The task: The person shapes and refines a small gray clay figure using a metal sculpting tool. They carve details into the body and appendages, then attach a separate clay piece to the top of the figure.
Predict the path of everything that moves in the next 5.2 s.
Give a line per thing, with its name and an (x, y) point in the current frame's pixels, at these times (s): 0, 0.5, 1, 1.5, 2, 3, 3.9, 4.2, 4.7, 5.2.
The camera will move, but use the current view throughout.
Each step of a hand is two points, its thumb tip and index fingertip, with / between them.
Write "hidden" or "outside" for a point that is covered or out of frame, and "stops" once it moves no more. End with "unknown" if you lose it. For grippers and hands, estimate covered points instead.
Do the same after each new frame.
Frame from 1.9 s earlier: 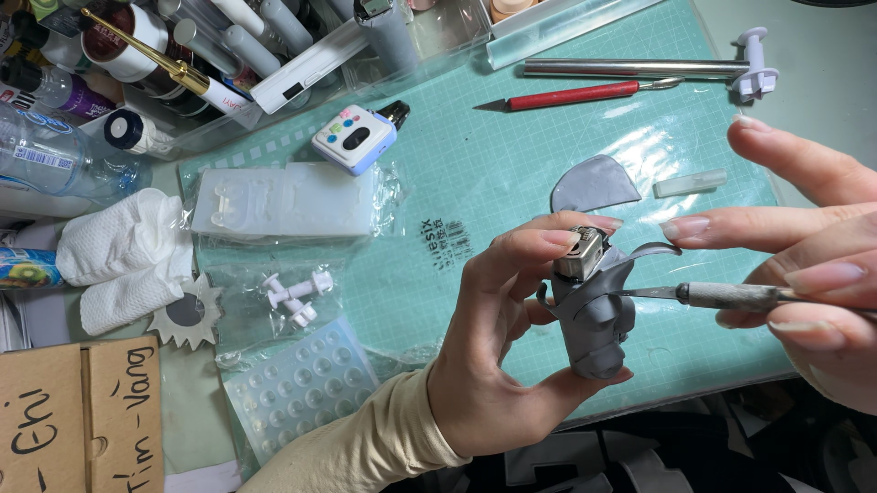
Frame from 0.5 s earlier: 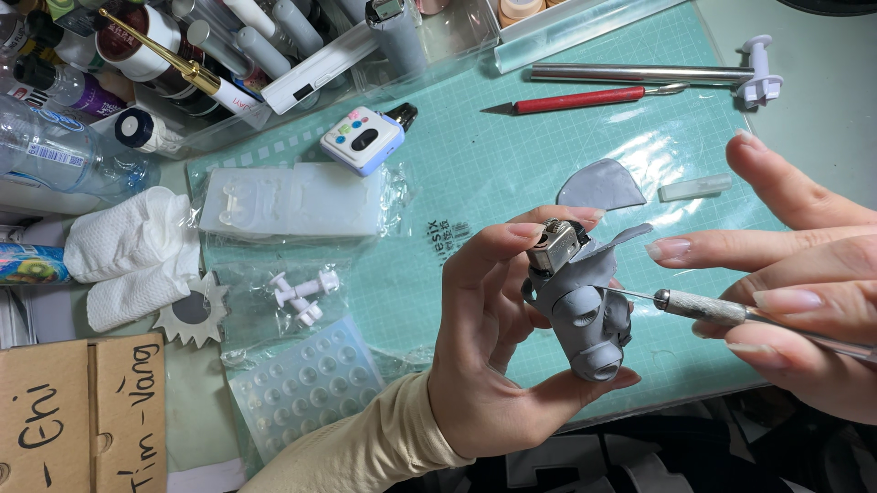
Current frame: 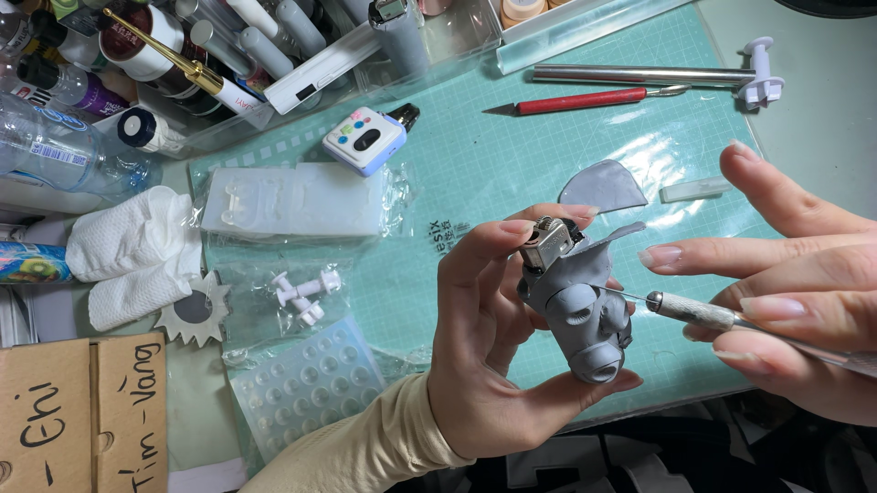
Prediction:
gray clay-covered lighter figure: (577, 304) (571, 302) (567, 300) (564, 297) (564, 298) (607, 312) (596, 282) (560, 266) (535, 254) (500, 225)
silver metal craft knife: (761, 327) (756, 330) (754, 327) (754, 326) (756, 327) (865, 225) (736, 483) (756, 317) (777, 149) (766, 210)
large gray clay scrap: (598, 249) (586, 243) (578, 241) (570, 235) (569, 237) (643, 275) (584, 412) (725, 267) (641, 216) (608, 275)
left hand: (629, 396)/(524, 239) (625, 396)/(511, 236) (624, 395)/(509, 239) (625, 394)/(507, 240) (623, 393)/(503, 233) (629, 389)/(589, 251) (626, 348)/(588, 212) (610, 353)/(508, 180) (573, 328)/(474, 165) (555, 303)/(430, 148)
right hand: (730, 343)/(750, 302) (715, 343)/(745, 308) (714, 343)/(739, 307) (712, 343)/(738, 298) (698, 327)/(733, 261) (664, 285)/(726, 206) (569, 482)/(560, 467) (741, 252)/(765, 187) (673, 187)/(664, 161) (655, 255)/(642, 220)

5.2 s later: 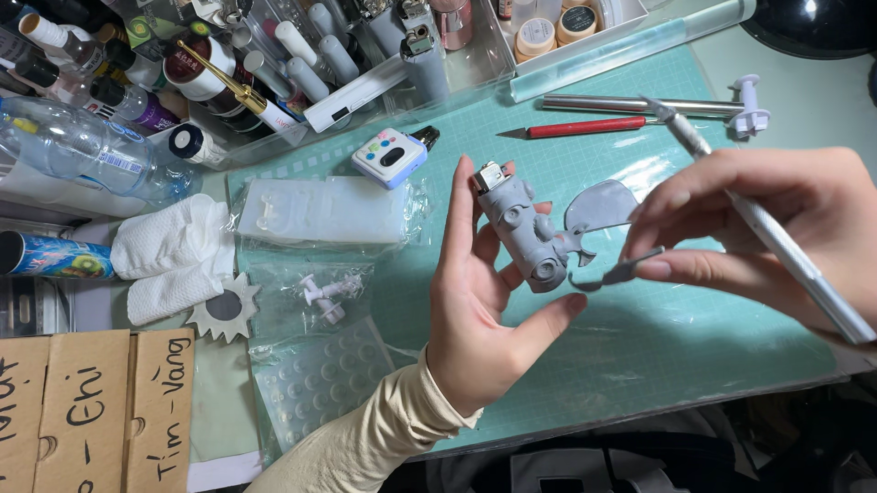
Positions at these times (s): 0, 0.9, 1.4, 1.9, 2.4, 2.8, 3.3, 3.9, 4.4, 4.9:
gray clay-covered lighter figure: (521, 230) (522, 235) (449, 208) (462, 211) (508, 229) (526, 241) (510, 224) (510, 223) (530, 243) (576, 264)
silver metal craft knife: (758, 222) (790, 197) (683, 233) (622, 233) (715, 209) (706, 220) (702, 220) (702, 233) (764, 236) (749, 258)
large gray clay scrap: (618, 273) (671, 278) (595, 307) (595, 307) (595, 307) (595, 307) (595, 307) (595, 307) (595, 307) hidden
small gray clay strip: (575, 249) (575, 249) (575, 249) (573, 249) (598, 262) (601, 263) (579, 267) (589, 261) (621, 275) (597, 300)
left hand: (570, 301)/(461, 161) (513, 299)/(472, 162) (436, 256)/(371, 137) (457, 265)/(394, 141) (533, 277)/(541, 237) (595, 304)/(575, 257) (568, 272)/(561, 252) (569, 268)/(564, 254) (497, 246)/(510, 173) (553, 288)/(539, 191)
right hand: (660, 262)/(648, 231) (715, 255)/(714, 185) (609, 247)/(586, 207) (598, 268)/(569, 239) (626, 261)/(620, 190) (632, 271)/(613, 204) (624, 277)/(607, 212) (607, 285)/(620, 203) (668, 295)/(657, 231) (647, 335)/(631, 252)

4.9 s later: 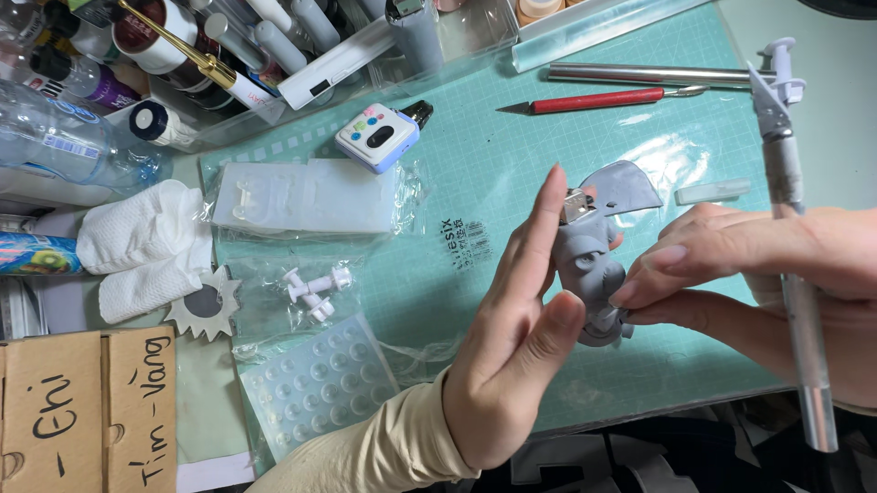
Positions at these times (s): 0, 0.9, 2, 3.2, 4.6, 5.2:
gray clay-covered lighter figure: (589, 270) (596, 270) (591, 265) (603, 274) (614, 282) (600, 273)
silver metal craft knife: (795, 260) (791, 264) (775, 262) (772, 226) (783, 221) (801, 208)
small gray clay strip: (612, 310) (611, 284) (605, 310) (614, 286) (623, 295) (611, 290)
left hand: (564, 306)/(543, 178) (584, 293)/(568, 192) (586, 307)/(549, 195) (591, 314)/(563, 202) (607, 320)/(587, 220) (592, 319)/(565, 209)
right hand: (663, 340)/(653, 252) (659, 330)/(666, 221) (650, 318)/(691, 250) (650, 291)/(687, 220) (659, 298)/(688, 236) (670, 247)/(702, 178)

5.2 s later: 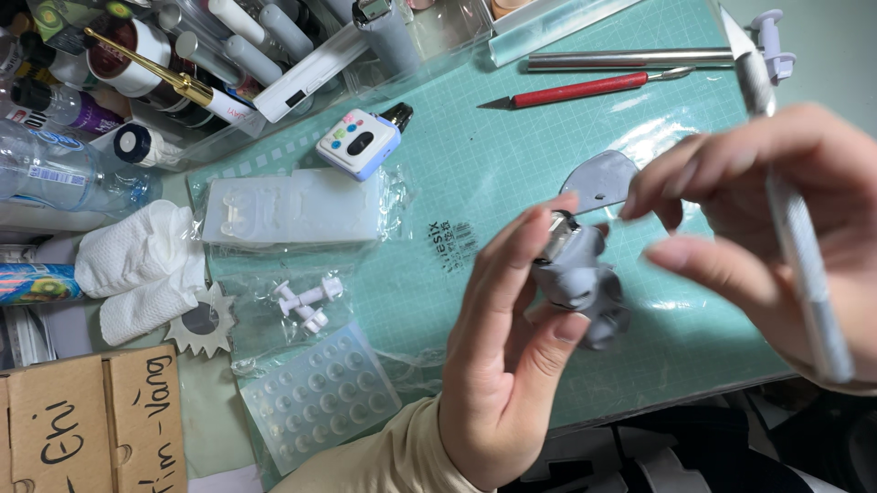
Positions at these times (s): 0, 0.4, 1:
gray clay-covered lighter figure: (580, 278) (550, 256) (593, 236)
silver metal craft knife: (787, 199) (722, 244) (736, 250)
small gray clay strip: (586, 301) (556, 270) (596, 261)
left hand: (575, 324)/(538, 214) (549, 301)/(467, 191) (549, 295)/(521, 267)
right hand: (653, 245)/(681, 171) (624, 237)/(566, 197) (654, 247)/(589, 167)

